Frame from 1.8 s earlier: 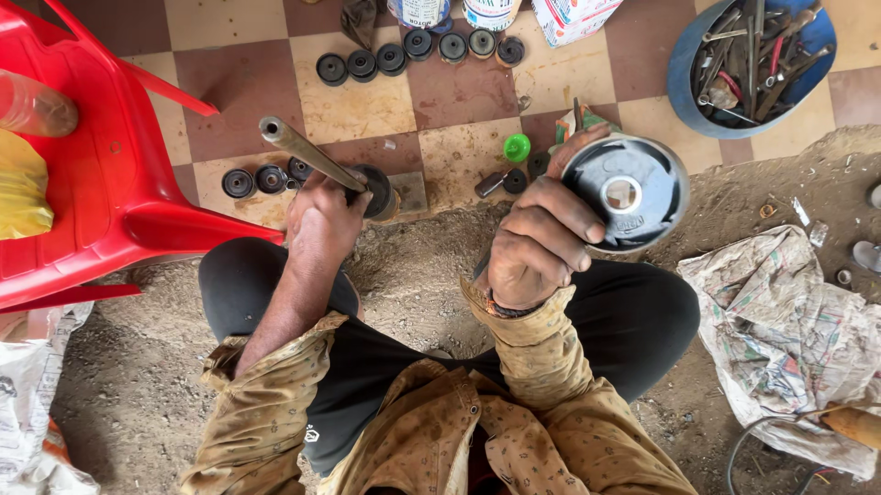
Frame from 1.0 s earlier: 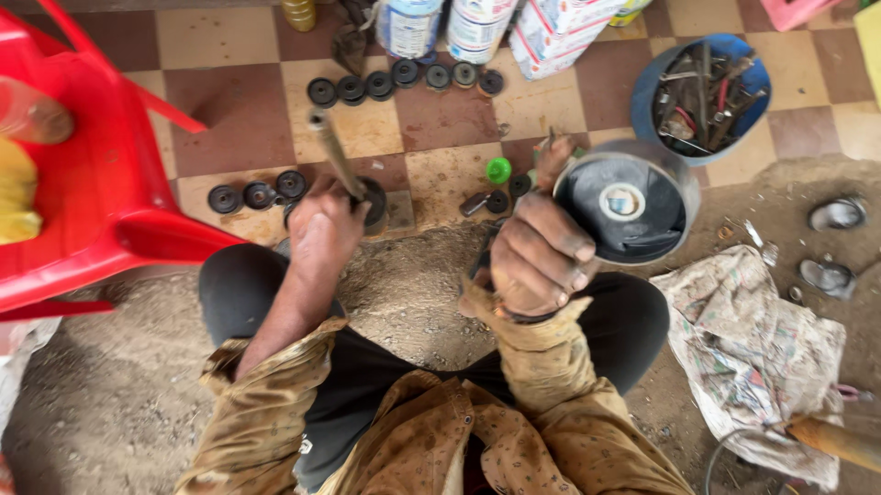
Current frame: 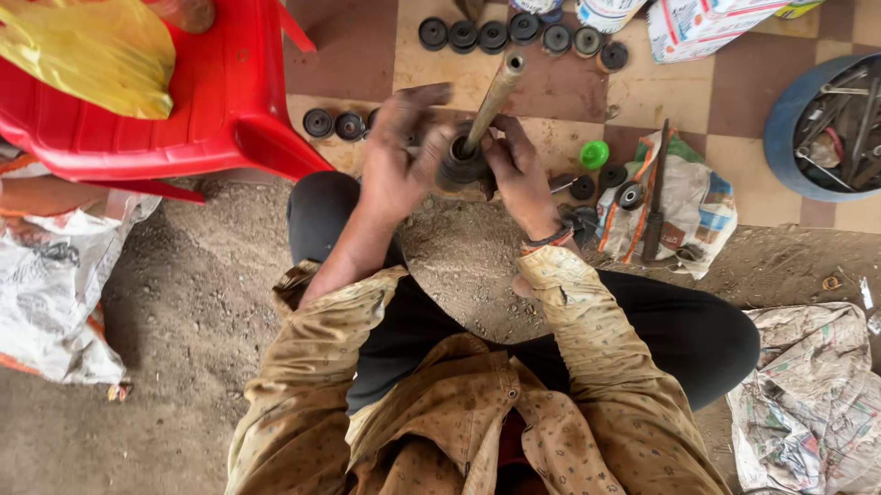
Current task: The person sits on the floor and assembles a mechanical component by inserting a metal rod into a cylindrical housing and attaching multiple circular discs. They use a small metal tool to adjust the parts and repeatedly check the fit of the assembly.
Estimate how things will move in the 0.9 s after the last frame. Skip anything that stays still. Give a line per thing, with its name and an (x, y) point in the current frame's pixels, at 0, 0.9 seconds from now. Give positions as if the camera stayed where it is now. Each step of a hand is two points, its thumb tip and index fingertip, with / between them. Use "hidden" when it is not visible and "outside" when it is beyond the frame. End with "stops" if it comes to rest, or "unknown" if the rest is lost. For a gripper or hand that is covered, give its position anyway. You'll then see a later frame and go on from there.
left hand: (448, 127)/(440, 91) (498, 127)/(485, 111)
right hand: (478, 131)/(475, 109) (458, 182)/(494, 129)

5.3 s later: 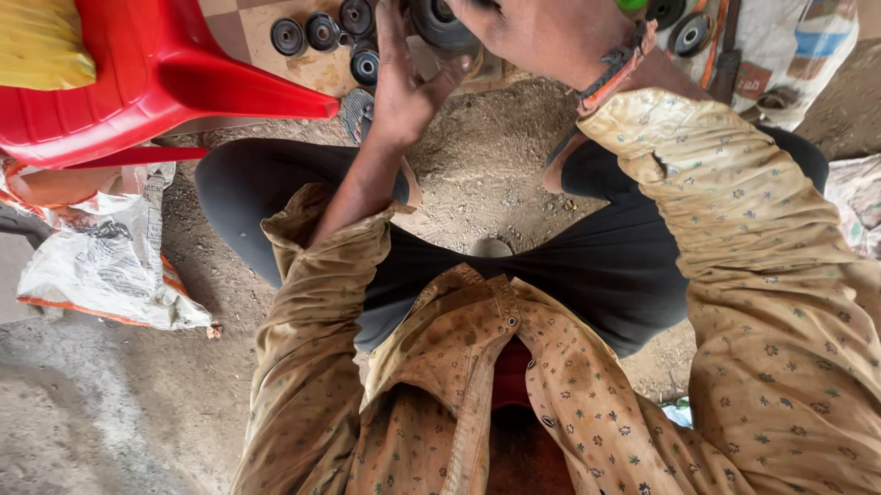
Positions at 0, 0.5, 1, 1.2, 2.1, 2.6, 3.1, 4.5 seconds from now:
metal rod with cylindrical housing stack: (447, 34) (453, 36) (447, 26) (446, 31) (442, 44) (437, 68) (430, 75) (435, 62)
round black diffuser disc with metal ring: (446, 14) (446, 17) (433, 25) (422, 53) (420, 77) (404, 107) (400, 108) (406, 85)
flat grey impeller disc: hidden hidden hidden hidden outside outside outside (501, 40)
left hand: (464, 42)/outside (485, 48)/outside (470, 65)/outside (463, 86)/(412, 25) (438, 77)/(399, 31) (427, 117)/(405, 78) (439, 121)/(418, 85) (452, 110)/(382, 56)

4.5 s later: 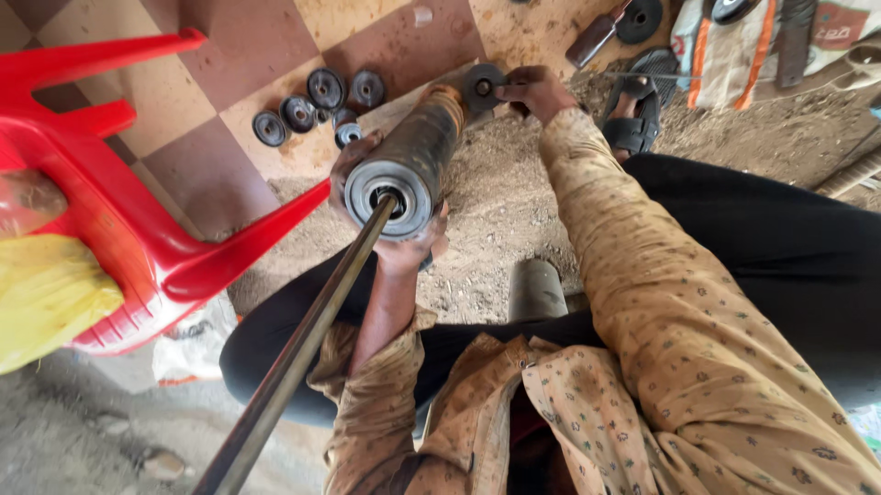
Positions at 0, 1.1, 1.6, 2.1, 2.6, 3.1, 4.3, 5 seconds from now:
metal rod with cylindrical housing stack: (410, 162) (415, 143) (411, 149) (409, 154) (427, 121) (423, 106) (416, 133) (421, 145)
round black diffuser disc with metal ring: (387, 199) (413, 162) (403, 169) (412, 145) (420, 121) (421, 104) (412, 132) (420, 142)
flat grey impeller disc: (482, 87) (482, 83) (478, 87) (477, 78) hidden hidden hidden (513, 165)
left hand: (444, 202)/(353, 183) (464, 180)/(366, 136) (460, 189)/(361, 139) (446, 156)/(377, 112) (463, 152)/(366, 93) (465, 141)/(367, 83) (464, 151)/(351, 97) (470, 162)/(394, 120)
right hand: (478, 77)/(479, 73) (463, 107)/(472, 70) (463, 65)/(468, 62) (475, 67)/(482, 69) (473, 37)/(474, 22) (464, 30)/(467, 12) (442, 134)/(429, 77) (500, 159)/(543, 131)

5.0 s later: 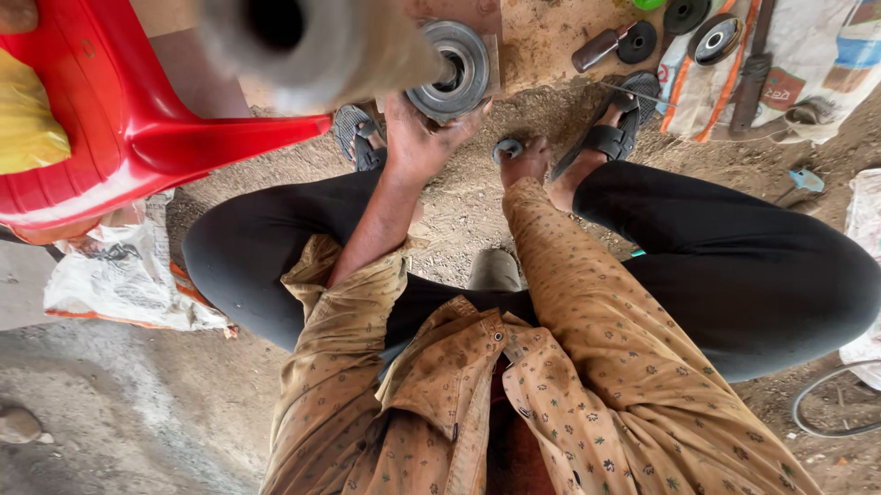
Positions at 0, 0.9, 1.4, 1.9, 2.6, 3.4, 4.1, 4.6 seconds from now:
metal rod with cylindrical housing stack: (447, 71) (453, 64) (459, 60) (428, 76) (418, 59) (411, 52) (409, 57) (414, 70)
round black diffuser disc with metal ring: (447, 69) (454, 46) (462, 49) (434, 63) (420, 50) (408, 40) hidden hidden
flat grey impeller disc: (508, 148) (666, 92) outside (856, 287) (657, 275) hidden (410, 27) (410, 46)
left hand: (488, 103)/(428, 37) (495, 85)/(413, 3) (505, 89)/(429, 11) (378, 30)/outside (469, 77)/(387, 0) (454, 76)/outside (454, 76)/outside (460, 77)/outside
right hand: (498, 139)/(541, 122) (727, 85)/(674, 38) outside (768, 297)/(794, 276) (682, 302)/(689, 264) unknown

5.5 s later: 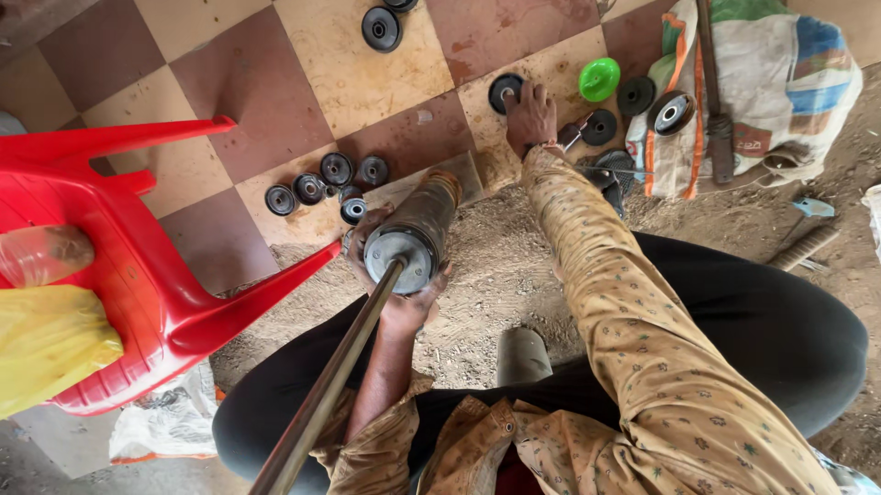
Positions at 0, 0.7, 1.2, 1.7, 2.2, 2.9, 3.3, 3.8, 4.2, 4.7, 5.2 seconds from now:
metal rod with cylindrical housing stack: (420, 223) (416, 228) (416, 235) (413, 233) (422, 235) (419, 234) (418, 237) (418, 237) (418, 242) stops
round black diffuser disc with metal ring: (507, 94) (464, 157) (496, 150) (460, 170) (470, 163) (479, 178) (469, 136) (478, 153) (460, 173) (482, 177) (492, 106)
right hand: (504, 119)/(499, 99) (466, 156)/(468, 154) (479, 160)/(493, 144) (462, 175)/(468, 153) (469, 174)/(467, 153) (475, 177)/(482, 146) (491, 171)/(483, 140) (471, 165)/(477, 149) (457, 180)/(464, 151) (470, 181)/(489, 148) (504, 159)/(520, 105)

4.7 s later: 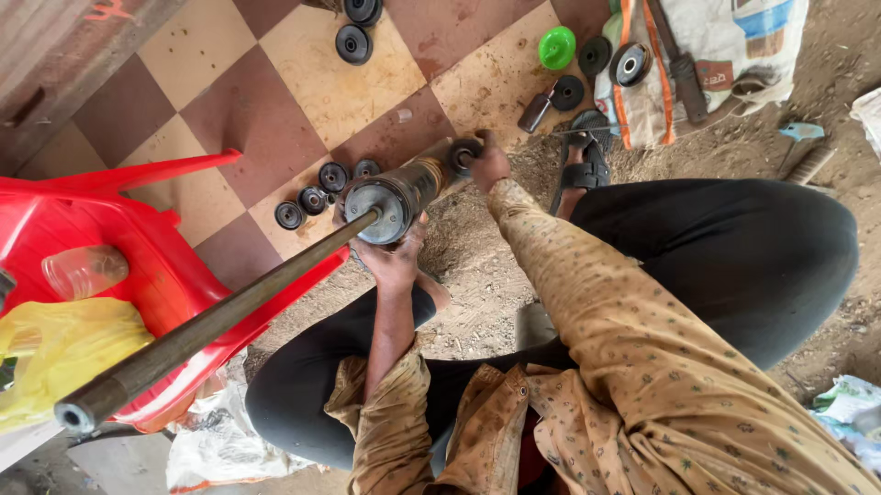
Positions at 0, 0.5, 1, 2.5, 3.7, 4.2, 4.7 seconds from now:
metal rod with cylindrical housing stack: (405, 191) (402, 197) (382, 196) (382, 201) (375, 190) (375, 192) (367, 199)
flat grey impeller disc: (376, 213) (379, 203) (377, 190) hidden hidden hidden hidden
round black diffuser disc with metal ring: (465, 155) (455, 92) (398, 109) (354, 210) (360, 193) (357, 198) (356, 205)
left hand: (424, 215)/(353, 191) (422, 210)/(340, 185) (423, 201)/(342, 176) (414, 203)/(338, 182) (397, 206)/(329, 178) (411, 202)/(327, 172) (387, 202)/(315, 175)
right hand: (445, 148)/(458, 116) (462, 109)/(470, 61) (399, 188)/(431, 12) (385, 223)/(372, 172) (368, 242)/(353, 151) (366, 258)/(313, 228) (362, 252)/(307, 210)

